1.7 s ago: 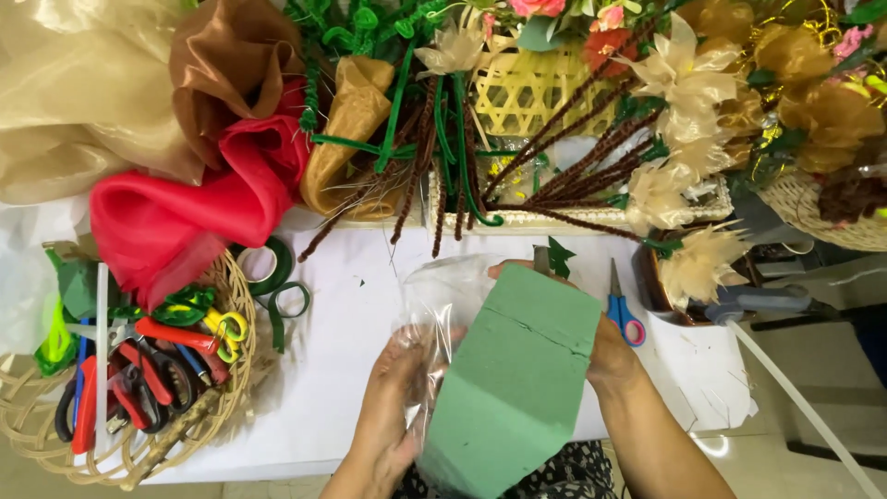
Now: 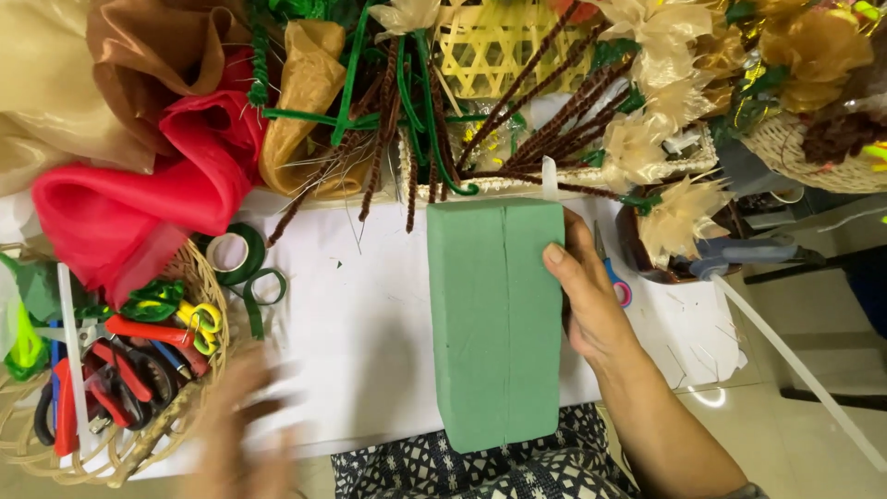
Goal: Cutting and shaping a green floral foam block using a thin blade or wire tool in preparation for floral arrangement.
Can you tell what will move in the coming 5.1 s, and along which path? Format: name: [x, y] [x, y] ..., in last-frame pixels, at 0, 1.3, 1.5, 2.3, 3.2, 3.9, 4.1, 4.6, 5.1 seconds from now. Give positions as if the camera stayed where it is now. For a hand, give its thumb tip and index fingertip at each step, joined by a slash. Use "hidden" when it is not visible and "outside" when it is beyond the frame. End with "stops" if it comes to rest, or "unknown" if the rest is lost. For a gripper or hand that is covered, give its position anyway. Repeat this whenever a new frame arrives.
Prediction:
green floral foam block: [496, 322] [457, 302] [399, 281] [426, 294] [476, 327] [489, 284] [492, 278] [482, 268] [461, 262]
small knife with dark handle: [550, 187] [551, 394] [518, 361] [487, 282] [583, 369] [561, 312] [566, 304] [550, 289] [533, 284]
right hand: [554, 249]/[554, 209] [506, 387]/[536, 305] [481, 375]/[464, 298] [512, 311]/[506, 287] [608, 393]/[599, 346] [592, 335]/[582, 315] [592, 325]/[585, 314] [582, 312]/[582, 319] [562, 308]/[572, 317]

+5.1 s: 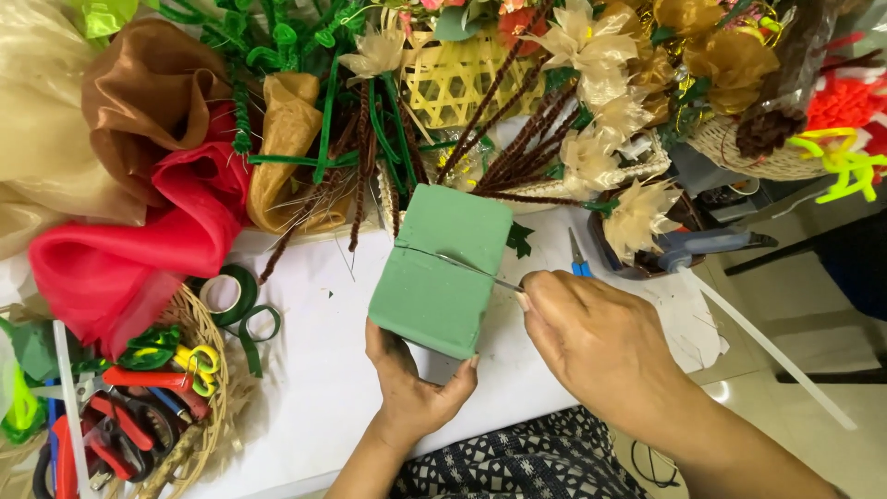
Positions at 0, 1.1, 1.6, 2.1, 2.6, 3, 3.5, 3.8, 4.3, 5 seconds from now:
green floral foam block: [441, 273] [418, 330] [407, 362] [370, 400] [397, 354] [390, 309] [391, 303] [392, 311] [395, 307] [413, 295]
small knife with dark handle: [506, 284] [490, 344] [655, 354] [561, 323] [531, 314] [521, 267] [525, 267] [545, 294] [484, 316] [522, 310]
left hand: [471, 359]/[378, 305] [466, 408]/[355, 379] [454, 425]/[334, 419] [367, 478]/[315, 443] [357, 396]/[374, 376] [430, 402]/[412, 387] [457, 367]/[461, 339] [461, 384]/[393, 333] [467, 375]/[401, 322] [493, 348]/[485, 327]
right hand: [534, 303]/[544, 310] [522, 365]/[511, 343] [674, 389]/[651, 370] [549, 357]/[543, 340] [513, 351]/[510, 325] [504, 296]/[514, 285] [516, 299]/[513, 288] [551, 323]/[532, 316] [504, 329]/[503, 321] [541, 319]/[538, 321]

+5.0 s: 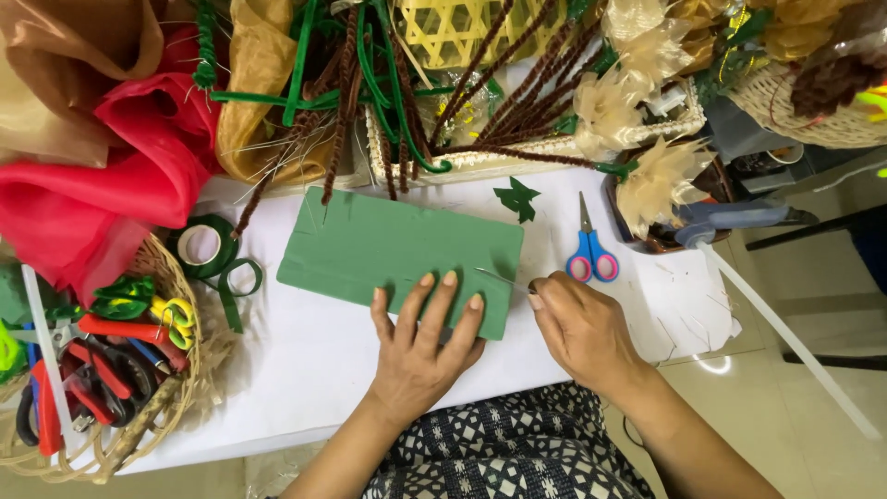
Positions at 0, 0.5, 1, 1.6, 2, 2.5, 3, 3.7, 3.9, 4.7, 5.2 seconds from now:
small knife with dark handle: [518, 286] [519, 282] [520, 286] [522, 287] [522, 283] [521, 287] [533, 269] [480, 265] [479, 268] [481, 269] [491, 270]
left hand: [484, 324]/[475, 302] [483, 324]/[480, 298] [485, 326]/[479, 299] [483, 328]/[479, 298] [482, 330]/[479, 299] [480, 329]/[477, 298] [478, 335]/[471, 300] [448, 320]/[439, 292] [449, 321]/[437, 291] [449, 321]/[438, 291] [440, 318]/[435, 291]
right hand: [538, 297]/[535, 299] [536, 291]/[537, 289] [541, 297]/[545, 300] [548, 297]/[558, 307] [549, 297]/[559, 305] [540, 298]/[545, 300] [550, 298]/[553, 269] [518, 288]/[484, 264] [517, 289]/[482, 266] [520, 294]/[484, 270] [548, 294]/[495, 267]

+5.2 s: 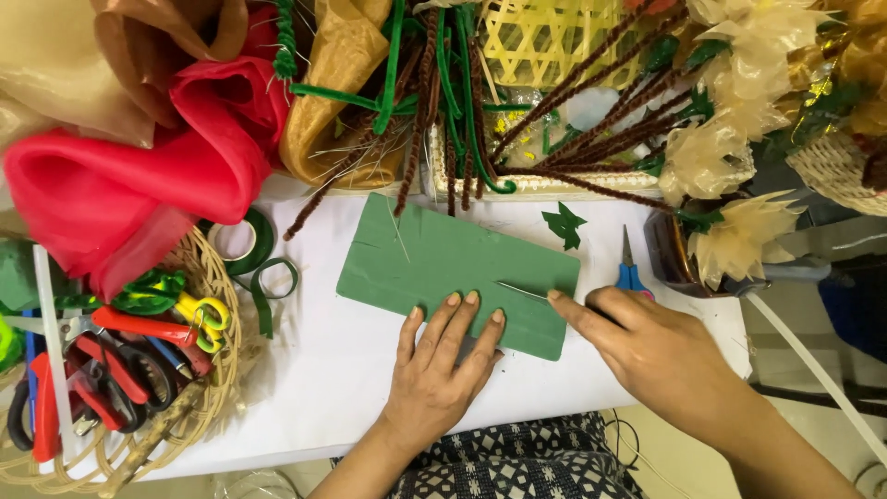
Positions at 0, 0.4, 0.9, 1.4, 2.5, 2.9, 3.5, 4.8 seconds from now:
small knife with dark handle: [550, 299] [512, 283] [505, 283] [506, 283] [508, 274] [431, 256] [430, 258] [531, 285]
left hand: [499, 345]/[500, 318] [497, 346]/[500, 318] [498, 346]/[499, 319] [500, 348]/[499, 318] [495, 355]/[468, 313] [474, 340]/[455, 301] stops
right hand: [609, 330]/[558, 297] [559, 305]/[518, 283] [552, 306]/[509, 282] [551, 305]/[510, 281] [554, 304]/[515, 275] [472, 283]/[436, 256] [484, 282]/[435, 255] [572, 312]/[534, 282]

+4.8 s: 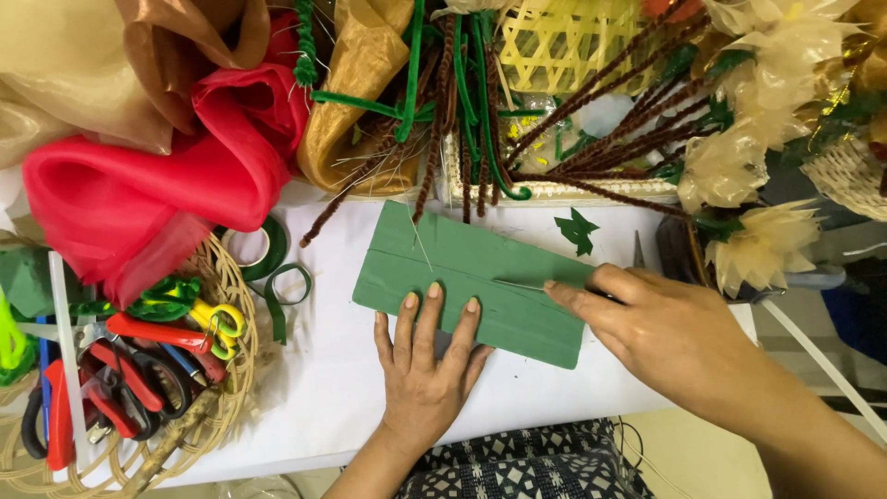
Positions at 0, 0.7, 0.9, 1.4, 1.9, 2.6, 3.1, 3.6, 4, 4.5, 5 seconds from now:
small knife with dark handle: [549, 290] [499, 280] [498, 281] [536, 293] [598, 308] [454, 274] [446, 274] [437, 272] [434, 270] [421, 275] [425, 277]
left hand: [494, 342]/[474, 305] [492, 343]/[474, 306] [492, 343]/[474, 306] [493, 343]/[474, 306] [497, 350]/[469, 306] [446, 333]/[381, 283] [450, 333]/[386, 282] [452, 334]/[388, 279] [458, 335]/[389, 278] [459, 335]/[387, 263] [456, 336]/[379, 258]
right hand: [590, 317]/[552, 287] [537, 306]/[504, 278] [535, 307]/[504, 279] [597, 314]/[540, 289] [633, 343]/[602, 304] [467, 294]/[470, 275] [463, 290]/[472, 282] [495, 296]/[476, 287] [485, 299]/[474, 284] [465, 308]/[451, 275] [478, 301]/[463, 282]

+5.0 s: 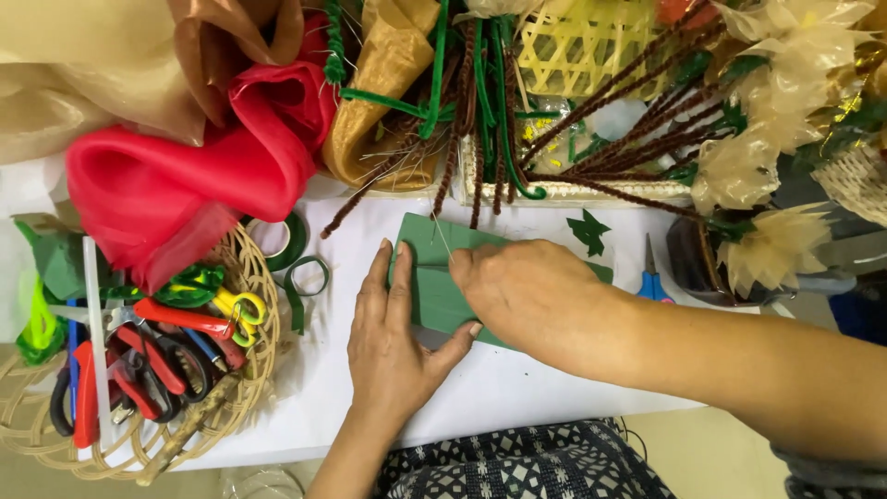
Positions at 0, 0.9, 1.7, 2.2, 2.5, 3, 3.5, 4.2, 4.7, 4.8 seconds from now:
green floral foam block: [499, 286] [502, 293] [500, 290] [503, 294] [502, 293] [504, 292] [480, 294] stops
small knife with dark handle: [443, 268] [451, 272] [464, 278] [492, 282] [495, 283] [489, 286] [482, 288] [503, 296] hidden hidden
left hand: [473, 325]/[401, 247] [473, 316]/[416, 232] [480, 318]/[444, 238] [485, 315]/[455, 242] [485, 312]/[454, 241] [490, 319]/[462, 243] [510, 344]/[472, 245] [510, 344]/[470, 245] [524, 365]/[501, 251] [525, 368]/[502, 251]
right hand: [495, 293]/[480, 274] [495, 287]/[486, 277] [495, 293]/[492, 286] [550, 285]/[535, 289] [555, 290]/[531, 285] [535, 301]/[518, 292] [526, 306]/[514, 296] [562, 306]/[542, 296] [537, 309]/[528, 295] [536, 310]/[527, 296]

